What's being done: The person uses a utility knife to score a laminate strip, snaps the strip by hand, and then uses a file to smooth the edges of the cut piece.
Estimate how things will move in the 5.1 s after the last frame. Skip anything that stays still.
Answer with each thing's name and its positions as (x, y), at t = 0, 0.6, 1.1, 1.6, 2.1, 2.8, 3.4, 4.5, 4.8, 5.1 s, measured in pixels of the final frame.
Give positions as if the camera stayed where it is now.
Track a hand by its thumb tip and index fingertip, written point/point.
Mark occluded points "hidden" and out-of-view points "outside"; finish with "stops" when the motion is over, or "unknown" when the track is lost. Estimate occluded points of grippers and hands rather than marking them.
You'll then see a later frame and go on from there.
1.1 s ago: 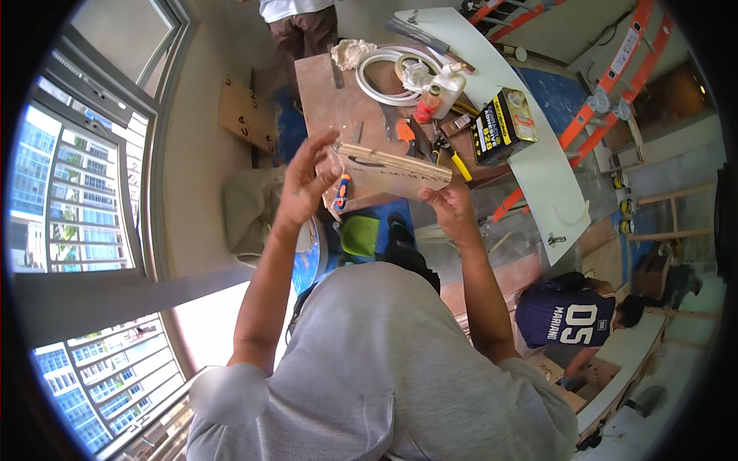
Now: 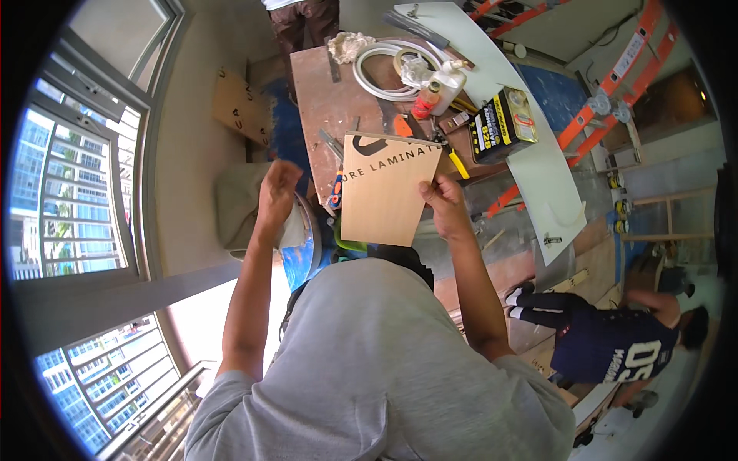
plywood panel with printed laminate face: (386, 188) (378, 200) (391, 209) (379, 183) (416, 174) (396, 159) (368, 161) (373, 154) stops
narrow wood-grain laminate strip: (334, 66) (334, 66) (334, 66) (334, 66) (329, 68) (254, 50) (352, 109) (368, 127) (368, 138) (373, 145)
left hand: (295, 178)/(297, 175) (335, 145)/(336, 144) (371, 202)/(370, 193) (375, 171)/(368, 169) (338, 84)/(322, 81) (249, 69)/(244, 73) (343, 157)/(349, 158) (349, 176)/(353, 181) (347, 190)/(353, 194) (347, 196)/(352, 199)
right hand: (419, 185)/(413, 172) (409, 197)/(403, 187) (419, 212)/(413, 205) (399, 186)/(386, 183) (423, 176)/(409, 187) (398, 159)/(390, 172) (375, 160)/(365, 164) (381, 125)/(374, 115) (388, 113)/(373, 116) (384, 115)/(372, 113)

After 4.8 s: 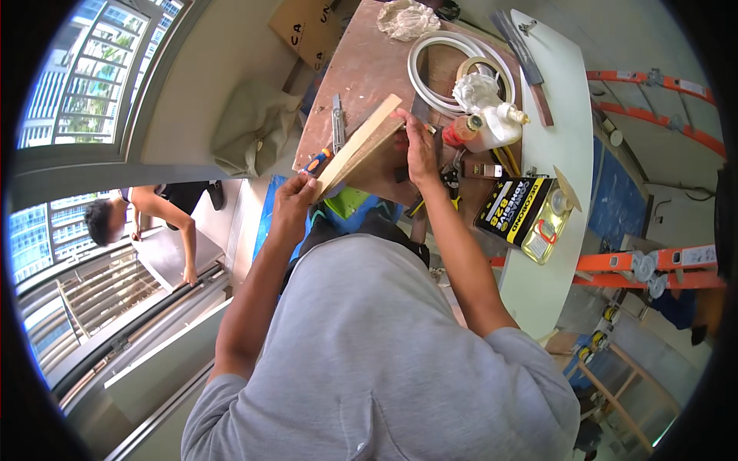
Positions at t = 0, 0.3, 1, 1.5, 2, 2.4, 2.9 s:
narrow wood-grain laminate strip: (359, 141) (360, 150) (361, 150) (357, 153) (353, 158) (358, 153) (360, 150)
right hand: (412, 121)/(398, 113) (405, 120)/(398, 109) (384, 126)/(390, 113) stops

